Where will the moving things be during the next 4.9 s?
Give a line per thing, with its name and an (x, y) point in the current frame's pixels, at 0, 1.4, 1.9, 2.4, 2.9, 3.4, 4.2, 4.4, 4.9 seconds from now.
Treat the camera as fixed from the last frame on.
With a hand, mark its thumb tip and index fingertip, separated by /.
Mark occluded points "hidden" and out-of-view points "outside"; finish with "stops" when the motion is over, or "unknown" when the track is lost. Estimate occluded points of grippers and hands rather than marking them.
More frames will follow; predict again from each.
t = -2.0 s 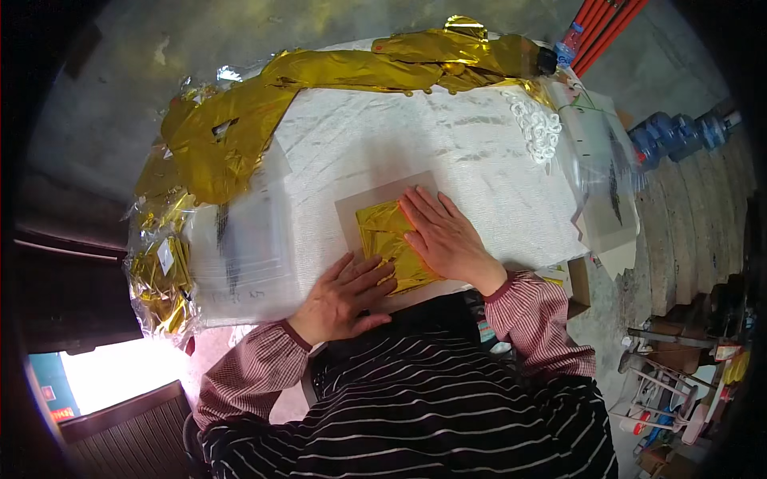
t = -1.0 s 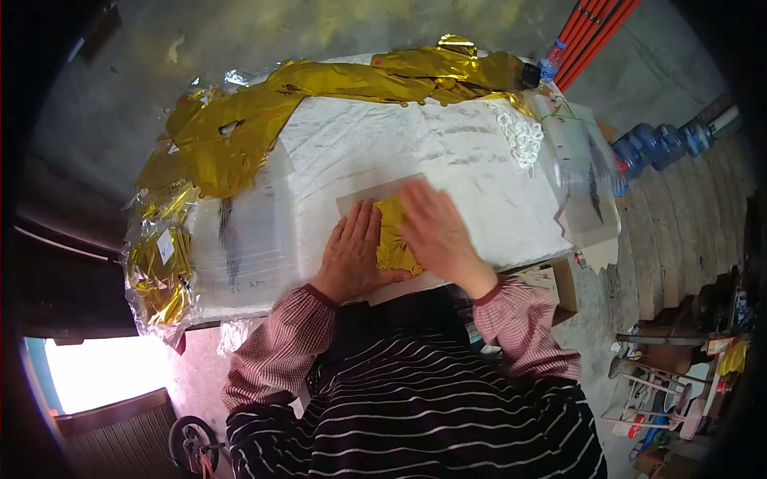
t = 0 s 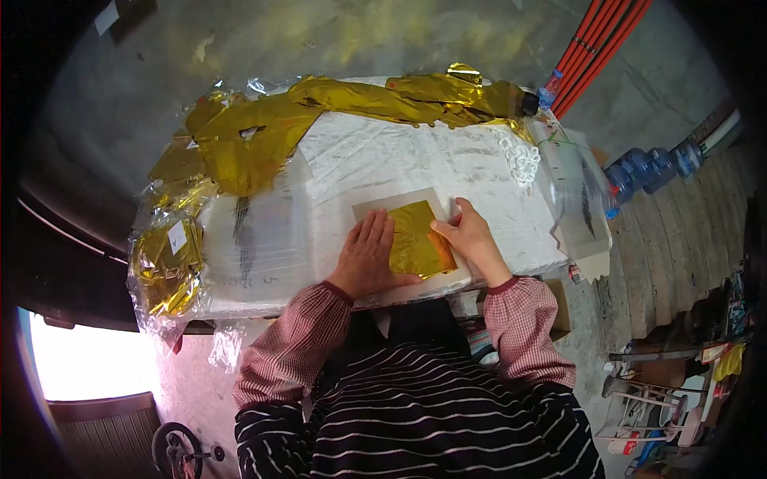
folded gold foil on cardboard backing: (411, 243) (449, 219) (533, 228) (532, 238) (533, 255) (504, 294) (482, 267) (482, 264) (472, 263)
clear plastic bag with printed warning: hidden hidden (331, 203) (331, 205) (403, 233) (375, 223) (388, 237) (387, 231) (384, 242)
right hand: (433, 225)/(457, 200) (469, 252)/(461, 229) (545, 251)/(536, 239) (547, 259)/(541, 245) (551, 271)/(548, 258) (528, 289)/(512, 282) (499, 276)/(495, 266) (495, 278)/(492, 267) (485, 280)/(483, 269)

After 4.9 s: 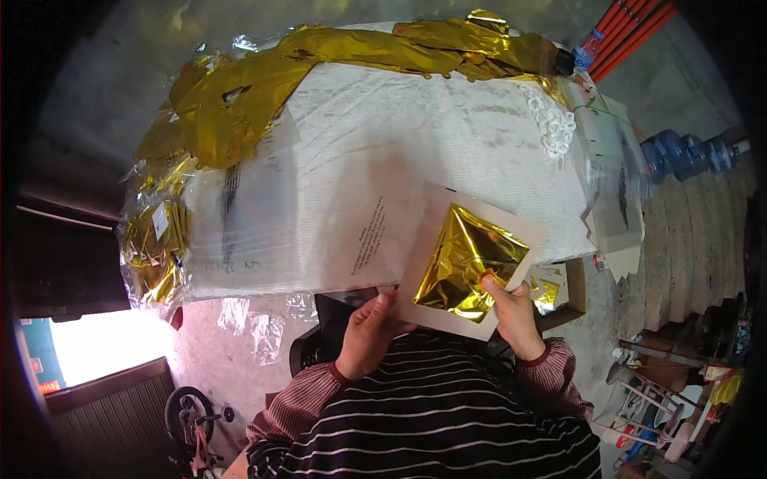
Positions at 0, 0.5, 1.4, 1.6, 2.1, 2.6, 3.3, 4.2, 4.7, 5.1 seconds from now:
folded gold foil on cardboard backing: (471, 263) (470, 281) (468, 287) (462, 289) (462, 293) (464, 291) (461, 290) (458, 263) (466, 240) (456, 247)
clear plastic bag with printed warning: (383, 242) (371, 258) (366, 275) (365, 280) (368, 283) (369, 284) (373, 297) (386, 281) (377, 251) (371, 248)
left hand: (378, 297)/(404, 292) (408, 217)/(416, 191) (409, 247)/(424, 235) (405, 258)/(415, 250) (401, 258)/(414, 255) (402, 258)/(411, 249) (394, 279)/(400, 271) (416, 300)/(427, 295) (427, 266)/(440, 253) (415, 279)/(429, 253)
right hand: (485, 280)/(483, 269) (487, 288)/(483, 274) (488, 286)/(479, 270) (484, 286)/(474, 270) (485, 288)/(473, 268) (486, 287)/(470, 267) (479, 284)/(466, 274) (478, 266)/(473, 264) (486, 246)/(478, 238) (475, 249)/(469, 248)

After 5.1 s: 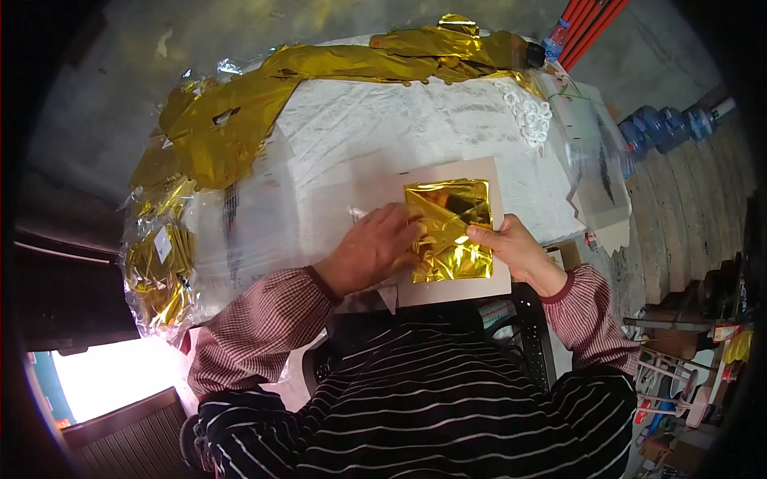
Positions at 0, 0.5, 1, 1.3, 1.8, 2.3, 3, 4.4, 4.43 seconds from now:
folded gold foil on cardboard backing: (448, 230) (433, 235) (428, 241) (430, 240) (421, 243) (416, 243) (415, 244) (414, 227) (412, 229)
clear plastic bag with printed warning: (366, 242) (362, 248) (368, 248) (370, 247) (380, 246) (390, 244) (393, 245) (408, 228) (406, 230)
left hand: (413, 266)/(422, 238) (405, 266)/(382, 190) (406, 264)/(394, 199) (407, 265)/(392, 198) unknown
right hand: (467, 229)/(461, 229) (445, 233)/(443, 234) (451, 234)/(445, 230) (461, 237)/(453, 238) (458, 241)/(450, 241) (450, 240)/(446, 231) (446, 195)/(455, 212) (447, 231)/(439, 226) (446, 231)/(438, 227)

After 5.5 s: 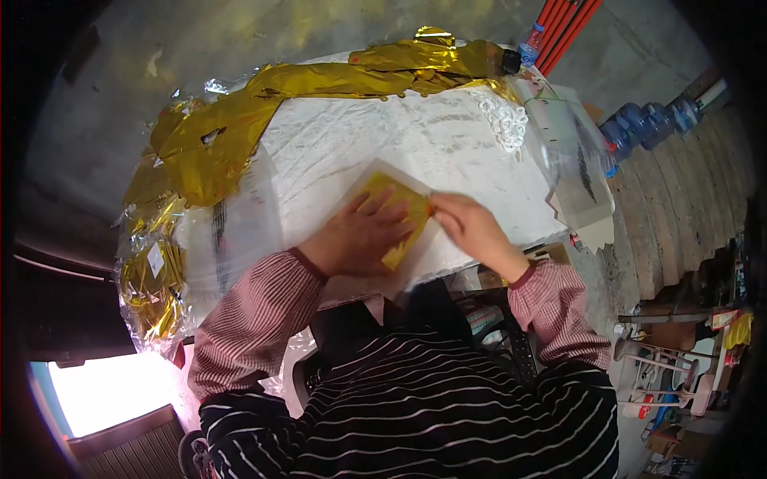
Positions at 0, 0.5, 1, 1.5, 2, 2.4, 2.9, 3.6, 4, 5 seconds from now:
folded gold foil on cardboard backing: (383, 222) (379, 214) (385, 228) (386, 227) (387, 226) (396, 255) (393, 253) (392, 252) (389, 246) (384, 224)
clear plastic bag with printed warning: (380, 225) (379, 217) (385, 232) (387, 230) (387, 230) (397, 258) (393, 257) (393, 256) (389, 249) (384, 228)
left hand: (390, 277)/(412, 228) (364, 275)/(365, 254) (354, 298)/(354, 277) (351, 295)/(356, 272) (338, 294)/(345, 275) (344, 325)/(350, 314) (344, 316)/(361, 310) (355, 312)/(367, 326) (353, 305)/(373, 319) (378, 279)/(376, 255)
right hand: (443, 211)/(437, 196) (452, 241)/(447, 224) (454, 269)/(450, 245) (454, 254)/(445, 236) (452, 257)/(447, 237) (466, 289)/(466, 266) (465, 286)/(455, 281) (452, 283)/(447, 295) (452, 275)/(441, 288) (416, 240)/(410, 208)

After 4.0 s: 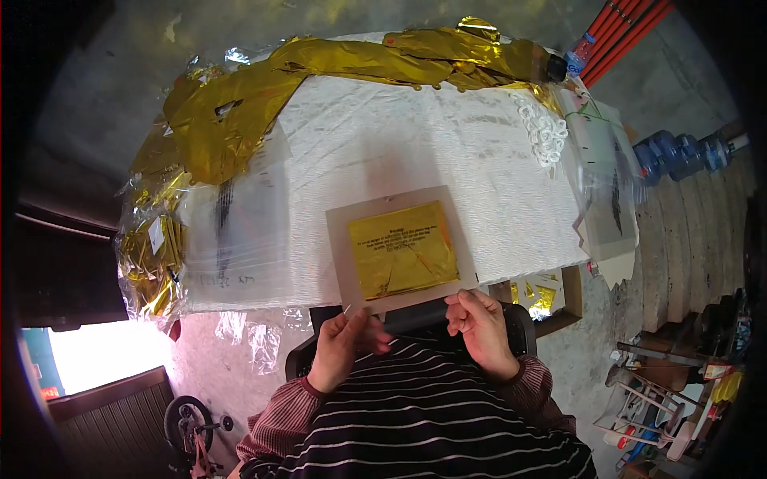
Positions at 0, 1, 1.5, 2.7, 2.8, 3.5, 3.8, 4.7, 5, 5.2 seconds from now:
folded gold foil on cardboard backing: (403, 250) (401, 227) (399, 227) (402, 207) (402, 207) (402, 207) (402, 207) (399, 239) stops
clear plastic bag with printed warning: (403, 254) (401, 230) (399, 230) (401, 212) (401, 212) (401, 212) (401, 212) (399, 242) stops
left hand: (357, 308)/(375, 324) (387, 284)/(388, 259) (397, 261)/(387, 210) (426, 254)/(439, 231) (426, 254)/(440, 231) (423, 255)/(436, 230) (405, 282)/(415, 244) (360, 300)/(360, 293) (353, 300)/(357, 285) (361, 310)/(366, 290)
right hand: (465, 290)/(451, 301) (433, 247)/(432, 212) (431, 244)/(431, 208) (489, 265)/(482, 257) (485, 266)/(481, 257) (504, 332)/(502, 326) (496, 296)/(506, 277) (472, 257)/(478, 257) (480, 252)/(484, 248) (479, 266)/(486, 242)

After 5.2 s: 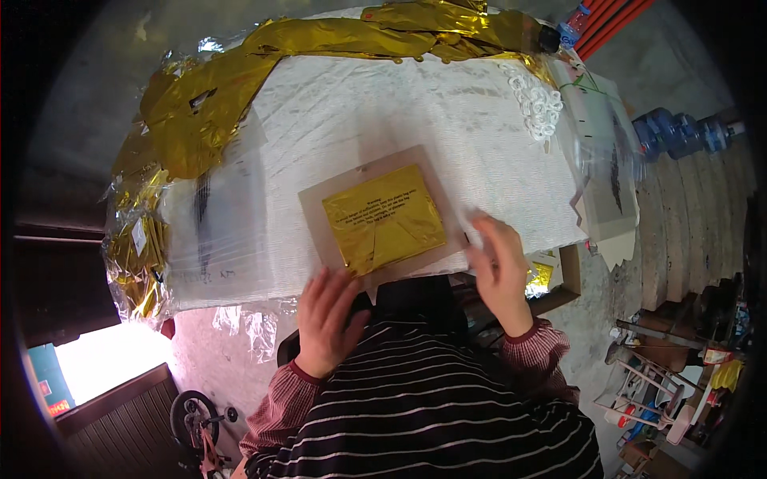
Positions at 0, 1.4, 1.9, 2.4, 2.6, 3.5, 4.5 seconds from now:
right hand: (470, 247)/(477, 222) (462, 235)/(463, 224) (468, 234)/(468, 227) (452, 250)/(449, 226) (451, 242)/(451, 216) (468, 223)/(473, 219) (463, 260)/(455, 249)

